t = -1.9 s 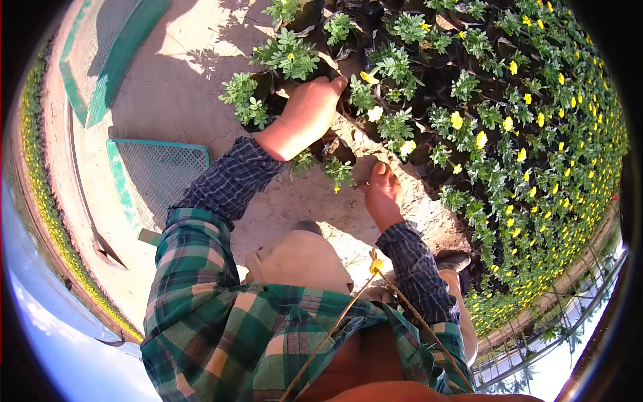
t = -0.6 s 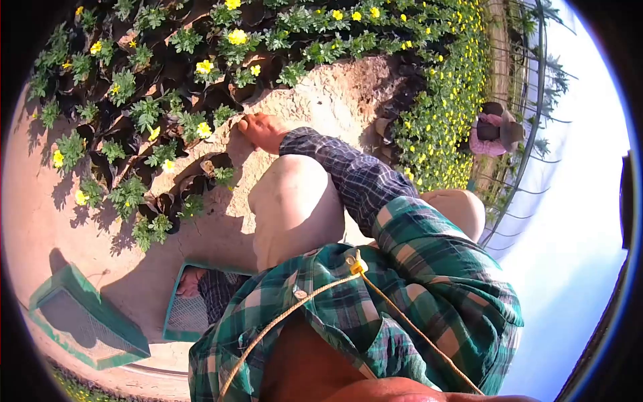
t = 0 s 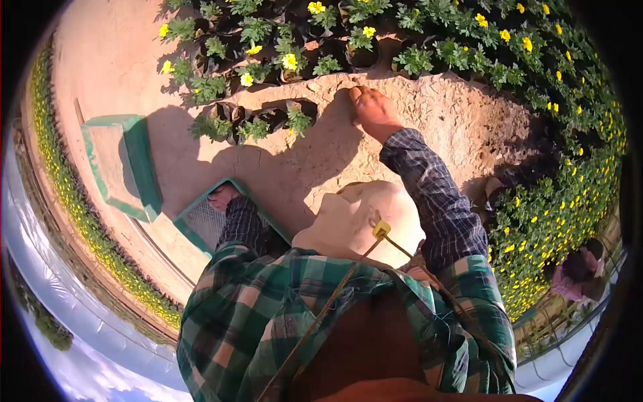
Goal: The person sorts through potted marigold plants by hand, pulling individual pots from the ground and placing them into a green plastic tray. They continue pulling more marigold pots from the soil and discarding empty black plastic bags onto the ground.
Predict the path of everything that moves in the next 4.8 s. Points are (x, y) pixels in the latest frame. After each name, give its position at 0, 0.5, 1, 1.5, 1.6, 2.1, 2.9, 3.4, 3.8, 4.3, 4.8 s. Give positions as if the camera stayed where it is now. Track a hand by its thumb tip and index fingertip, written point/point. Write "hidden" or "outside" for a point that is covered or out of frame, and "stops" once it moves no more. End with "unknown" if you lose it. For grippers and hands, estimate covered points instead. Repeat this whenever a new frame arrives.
green plastic mesh tray: (216, 221) (226, 248) (231, 221) stops
marigold in black bag pot: hidden hidden hidden hidden hidden (498, 193) (374, 105) (369, 105) (373, 98) (391, 114) (391, 114)
leafy marigold in black bag pot: hidden hidden hidden hidden hidden hidden hidden (509, 184) (481, 135) (446, 118) (446, 118)
left hand: (212, 188)/(209, 195) (223, 171)/(217, 168) (238, 123)/(248, 121) (266, 113)/(294, 105) (267, 118)/(295, 106) (383, 153)/(398, 162) (325, 111)/(332, 104) (367, 135)/(375, 136) (359, 110)/(369, 103) (359, 113)/(366, 99) (371, 132)/(381, 129)
right hand: (360, 115)/(358, 99) (389, 120)/(392, 105) (434, 183)/(437, 178) (446, 179)/(451, 175) (464, 185)/(470, 183) (484, 197)/(489, 197) (398, 146)/(398, 137) (501, 185)/(506, 186) (464, 141)/(468, 141) (509, 181)/(522, 186) (508, 154)/(513, 157)

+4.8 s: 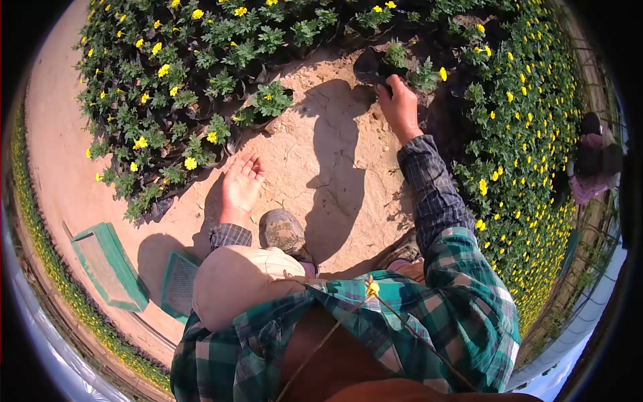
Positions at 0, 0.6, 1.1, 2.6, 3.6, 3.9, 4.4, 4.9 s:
marigold in black bag pot: (387, 66) (396, 52) stops
marigold in black bag pot: hidden (470, 96) (465, 96) (378, 57) hidden hidden hidden hidden
pale yellow marigold in black bag pot: hidden (479, 59) (479, 59) (472, 56) (439, 36) (442, 30) stops
budding marigold in black bag pot: hidden hidden hidden hidden hidden (480, 42) (468, 27) (468, 27)
marigold in black bag pot: hidden hidden hidden hidden hidden hidden (508, 59) (501, 47)
left hand: (236, 160)/(249, 154) (269, 173)/(267, 172) (270, 177)/(268, 173) (272, 179)/(266, 172) (423, 91)/(418, 74) (419, 94)/(412, 72) stops
right hand: (380, 88)/(388, 86) (448, 102)/(456, 96) (451, 103)/(453, 100) (445, 52)/(448, 51) (453, 44)/(457, 45) (463, 46)/(463, 41) (473, 41)/(473, 38) (483, 57)/(481, 58)

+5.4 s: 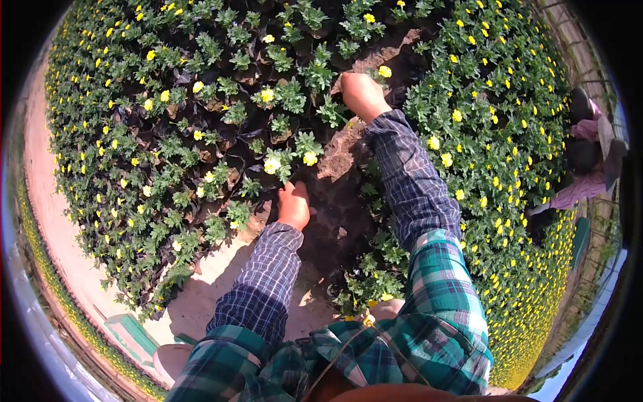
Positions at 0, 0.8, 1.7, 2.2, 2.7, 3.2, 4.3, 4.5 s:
black bag pot with small seedling: hidden hidden hidden (431, 53) (421, 47) (383, 102) stops
left hand: (309, 206)/(298, 190) (308, 210)/(301, 190) (338, 169)/(337, 165) (360, 134)/(354, 133) (353, 142)/(355, 136) (363, 134)/(357, 129) (345, 152)/(343, 149) (353, 142)/(344, 140)
right hand: (346, 87)/(348, 87) (424, 57)/(426, 57) (462, 149)/(462, 144) (432, 53)/(437, 50) (432, 53)/(435, 49) (401, 105)/(395, 101) (443, 47)/(442, 44) (431, 70)/(418, 65)

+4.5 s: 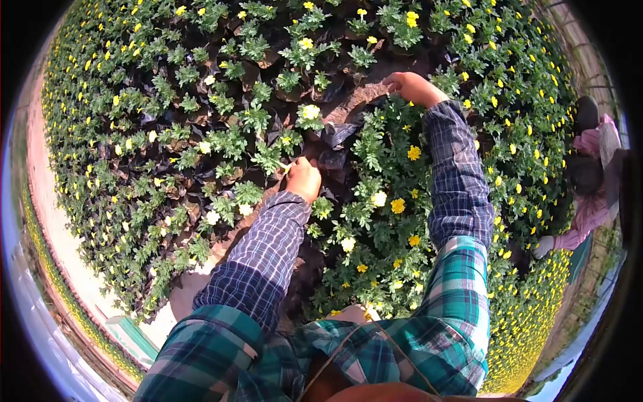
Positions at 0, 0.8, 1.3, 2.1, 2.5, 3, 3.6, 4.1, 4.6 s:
leafy marigold in black bag pot: hidden (439, 83) (434, 82) (443, 70) (436, 68) (425, 64) (425, 64) hidden hidden
left hand: (313, 171)/(305, 169) (308, 180)/(307, 178) stops
right hand: (399, 89)/(385, 83) (389, 75)/(389, 78) (433, 95)/(433, 96) (436, 79)/(437, 76) (425, 80)/(431, 84) (448, 95)/(450, 89) (429, 73)/(429, 71) (422, 102)/(414, 94) (414, 92)/(414, 89)

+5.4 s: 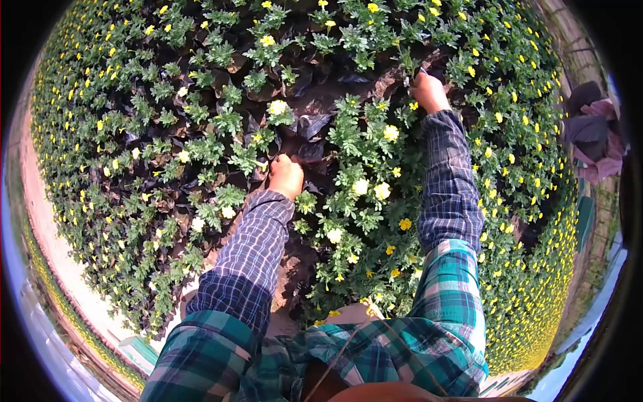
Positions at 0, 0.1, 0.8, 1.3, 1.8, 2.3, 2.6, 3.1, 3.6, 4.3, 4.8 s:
black bag pot with small seedling: (313, 125) (313, 125) (313, 127) (332, 139) (420, 347) (408, 348) (406, 348) (406, 351) (424, 299) (285, 295) (222, 344)
bunch of marigolds in black bag pots: hidden hidden hidden hidden (341, 129) (353, 108) (346, 108) (326, 103) (190, 249) (199, 332) (184, 348)
left hand: (292, 179)/(291, 177) (291, 179)/(290, 177) (295, 161)/(287, 159) (297, 155)/(292, 151) (328, 150)/(330, 143) (365, 111)/(356, 104) (347, 98)/(354, 110) (338, 101)/(344, 101) (205, 266)/(198, 256) (202, 348)/(203, 341) (188, 354)/(187, 351)
right hand: (418, 85)/(417, 83) (416, 87)/(416, 86) (325, 133)/(336, 125) (341, 193)/(350, 189) (413, 357)/(412, 358) (405, 360)/(407, 362) (404, 361)/(405, 363) (405, 363)/(406, 365) (419, 336)/(424, 338) (287, 339)/(291, 340) (224, 376)/(222, 378)

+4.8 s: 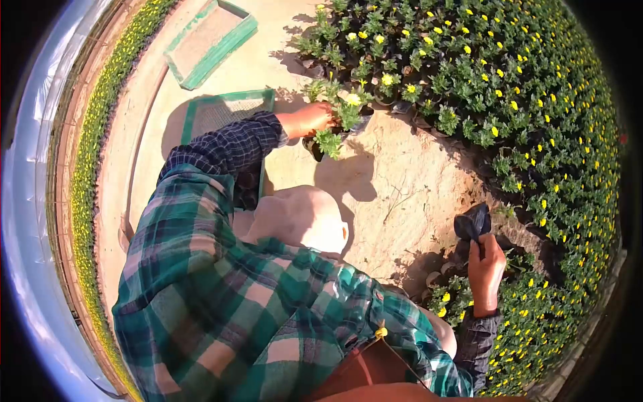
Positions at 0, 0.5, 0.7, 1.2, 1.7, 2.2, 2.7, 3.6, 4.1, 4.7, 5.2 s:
green plastic mesh tray: (223, 121) (223, 121) (223, 121) (223, 121) (217, 141) (187, 193) (167, 182) stops
black bag pot with small seedling: (473, 223) (379, 135) (365, 142) (358, 132) (361, 124) (342, 98) (313, 90) (340, 89) stops
bunch of marigolds in black bag pots: (337, 119) (297, 80) (293, 72) (284, 80) (284, 78) (284, 78) (284, 78) (276, 89) (290, 85) stops
marigold in black bag pot: hidden hidden hidden hidden hidden hidden hidden (377, 128) (396, 128) (372, 113) (371, 118)
left hand: (328, 124)/(331, 123) (290, 83)/(291, 82) (287, 78)/(289, 77) (272, 86)/(273, 80) (254, 91)/(252, 90) (215, 168)/(214, 171) (250, 110)/(250, 101) (267, 96)/(266, 92) (286, 98)/(282, 97) (286, 90)/(290, 78) (291, 85)/(292, 83)
right hand: (476, 242)/(481, 243) (387, 144)/(389, 138) (371, 146)/(373, 142) (364, 141)/(365, 136) (365, 132)/(366, 128) (347, 103)/(349, 99) (308, 101)/(307, 94) (369, 142)/(373, 140) (387, 140)/(390, 141) (362, 129)/(364, 126) (337, 106)/(335, 98)

